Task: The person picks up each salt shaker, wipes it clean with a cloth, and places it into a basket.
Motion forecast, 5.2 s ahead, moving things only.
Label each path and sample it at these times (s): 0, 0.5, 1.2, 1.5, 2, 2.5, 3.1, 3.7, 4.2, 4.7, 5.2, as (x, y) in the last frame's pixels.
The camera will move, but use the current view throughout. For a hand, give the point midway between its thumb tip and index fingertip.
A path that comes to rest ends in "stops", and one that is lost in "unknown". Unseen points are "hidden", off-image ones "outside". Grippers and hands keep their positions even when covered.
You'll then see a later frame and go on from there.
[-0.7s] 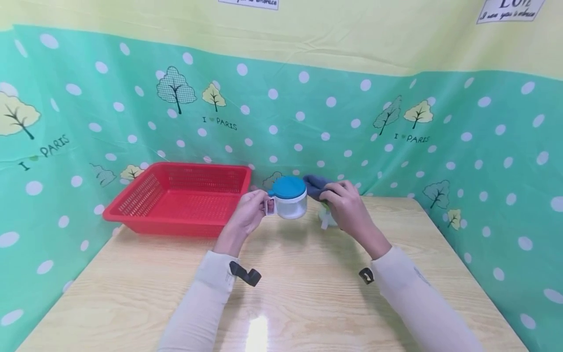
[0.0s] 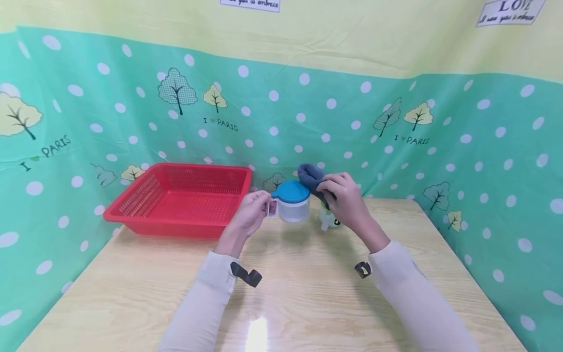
salt shaker with blue lid: (293, 201) (292, 200) (290, 197) (286, 192) (282, 189) (267, 181) (226, 182) (221, 191) (224, 192) (224, 197) (221, 196)
dark blue-gray wiping cloth: (313, 181) (315, 183) (316, 193) (314, 200) (303, 211) (302, 211) (322, 200) (349, 190) (369, 188) (379, 186) (381, 188)
left hand: (266, 202) (267, 202) (264, 199) (261, 197) (258, 195) (243, 188) (204, 186) (201, 188) (206, 192) (206, 195) (202, 201)
right hand: (319, 191) (318, 200) (318, 198) (315, 208) (300, 223) (306, 221) (328, 214) (351, 206) (371, 201) (380, 198) (383, 199)

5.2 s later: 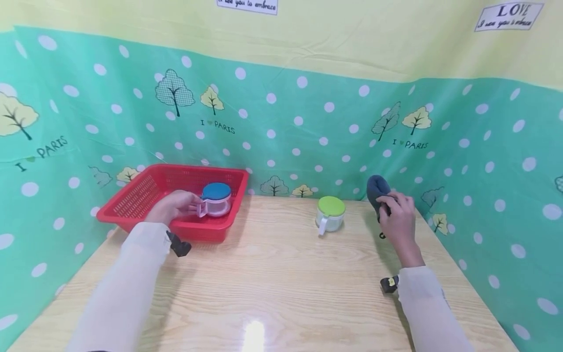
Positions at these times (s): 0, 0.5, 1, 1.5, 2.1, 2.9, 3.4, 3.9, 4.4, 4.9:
salt shaker with green lid: (331, 213) (331, 213) (331, 213) (331, 213) (331, 213) (336, 216) (337, 218) (329, 217) (320, 215) (310, 212)
dark blue-gray wiping cloth: (378, 192) (379, 192) (381, 191) (380, 192) (381, 192) (377, 193) (378, 194) (376, 193) (356, 195) (337, 198)
left hand: (199, 203) (188, 198) (241, 178) (292, 197) (316, 218) (324, 223) (320, 222) (310, 218) (300, 215) (288, 215)
right hand: (380, 203) (381, 202) (383, 201) (383, 201) (384, 200) (381, 202) (381, 202) (380, 201) (356, 204) (337, 213)

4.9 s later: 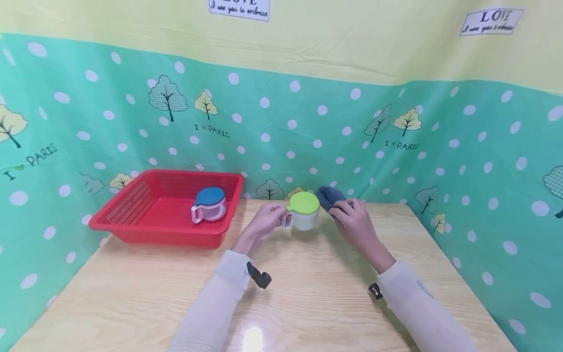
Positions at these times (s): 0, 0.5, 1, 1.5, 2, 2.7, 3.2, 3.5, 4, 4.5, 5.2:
salt shaker with green lid: (304, 210) (300, 208) (297, 206) (299, 206) (295, 204) stops
dark blue-gray wiping cloth: (332, 199) (329, 206) (324, 212) (324, 203) (321, 203) (310, 218) (304, 225) (296, 234) (308, 222) (301, 229) (308, 217)
left hand: (284, 217) (279, 214) (277, 212) (280, 212) (278, 211) stops
right hand: (332, 214) (328, 222) (324, 228) (323, 214) (321, 215) (311, 233) (301, 239) (300, 240) (315, 223) (310, 229) (316, 217)

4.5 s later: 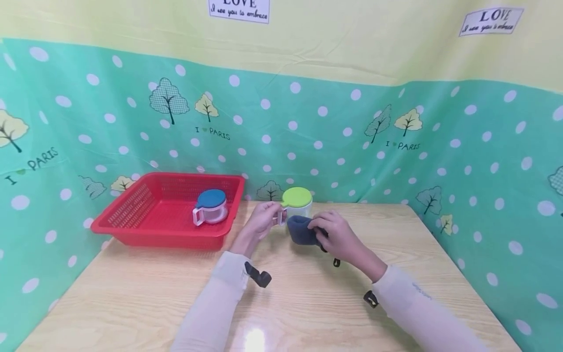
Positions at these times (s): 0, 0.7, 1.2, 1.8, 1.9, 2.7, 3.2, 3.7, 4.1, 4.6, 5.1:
salt shaker with green lid: (297, 205) (294, 205) (294, 205) (304, 210) (306, 212) (302, 216) (300, 217) stops
dark blue-gray wiping cloth: (303, 231) (309, 218) (323, 209) (323, 196) (323, 196) (322, 196) (319, 203) (313, 198) (315, 205) (312, 198) (313, 203)
right hand: (311, 231) (318, 218) (331, 209) (328, 200) (328, 201) (326, 211) (322, 221) (313, 215) (315, 227) (313, 216) (313, 226)

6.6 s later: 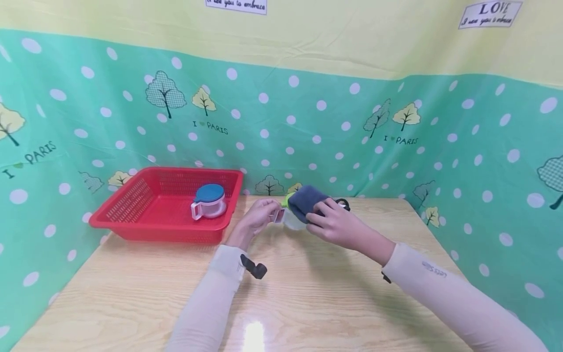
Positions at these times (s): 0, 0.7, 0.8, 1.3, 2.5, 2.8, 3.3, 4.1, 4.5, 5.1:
salt shaker with green lid: (294, 212) (295, 213) (296, 212) (295, 209) (291, 201) (289, 199) (285, 196) (286, 196) (291, 200) (295, 204)
dark blue-gray wiping cloth: (306, 202) (298, 190) (301, 188) (317, 192) (296, 224) (296, 226) (308, 215) (314, 207) (318, 204) (316, 193)
left hand: (274, 212) (277, 210) (277, 211) (273, 208) (271, 203) (268, 201) (264, 199) (261, 198) (265, 200) (267, 201)
right hand: (309, 225) (298, 209) (301, 206) (315, 209) (296, 250) (297, 252) (309, 233) (317, 214) (318, 205) (318, 192)

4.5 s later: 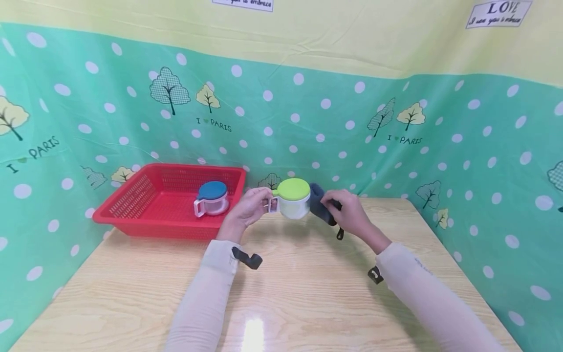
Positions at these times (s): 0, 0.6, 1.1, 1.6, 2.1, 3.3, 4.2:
salt shaker with green lid: (294, 198) (299, 203) (301, 209) (303, 215) (301, 214) (295, 201) (294, 197)
dark blue-gray wiping cloth: (321, 203) (320, 192) (318, 192) (318, 192) (319, 194) (313, 224) (315, 217)
left hand: (268, 198) (270, 200) (273, 205) (274, 208) (273, 207) (269, 199) (268, 198)
right hand: (321, 204) (321, 191) (322, 192) (323, 194) (324, 197) (317, 224) (319, 220)

